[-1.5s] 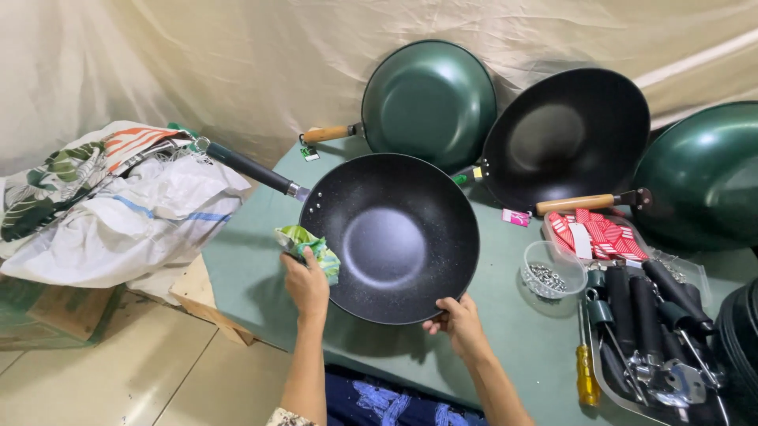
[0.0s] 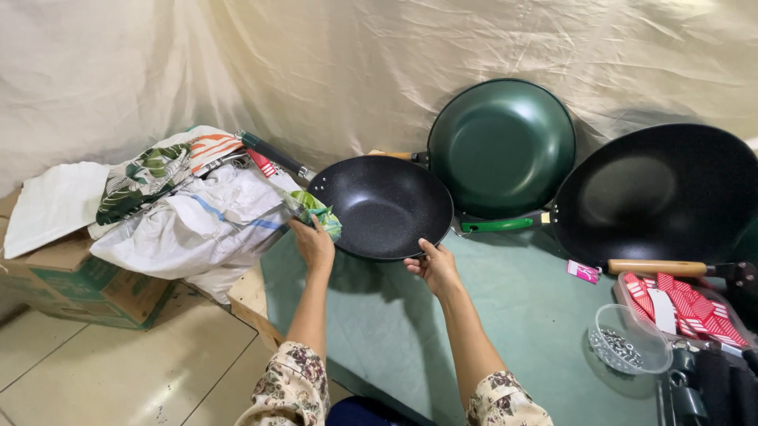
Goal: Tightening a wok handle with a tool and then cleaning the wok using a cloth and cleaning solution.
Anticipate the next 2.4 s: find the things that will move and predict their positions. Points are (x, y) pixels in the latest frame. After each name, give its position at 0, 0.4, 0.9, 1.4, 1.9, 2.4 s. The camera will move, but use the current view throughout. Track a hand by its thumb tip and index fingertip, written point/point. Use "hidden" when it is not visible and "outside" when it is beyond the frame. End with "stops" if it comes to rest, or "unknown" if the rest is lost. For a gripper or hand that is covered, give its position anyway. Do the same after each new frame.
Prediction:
small green patterned cloth: (314, 213) (314, 214) (310, 217) (332, 239) (528, 346) (619, 394)
left hand: (310, 219)/(292, 218) (310, 220)/(290, 219) (305, 221)/(294, 220) (333, 246)/(316, 241) (515, 350)/(513, 334) (602, 417)/(587, 377)
right hand: (421, 243)/(422, 244) (425, 230)/(427, 233) (426, 234)/(440, 236) (445, 250)/(452, 244) (537, 351)/(541, 322) (615, 411)/(640, 404)

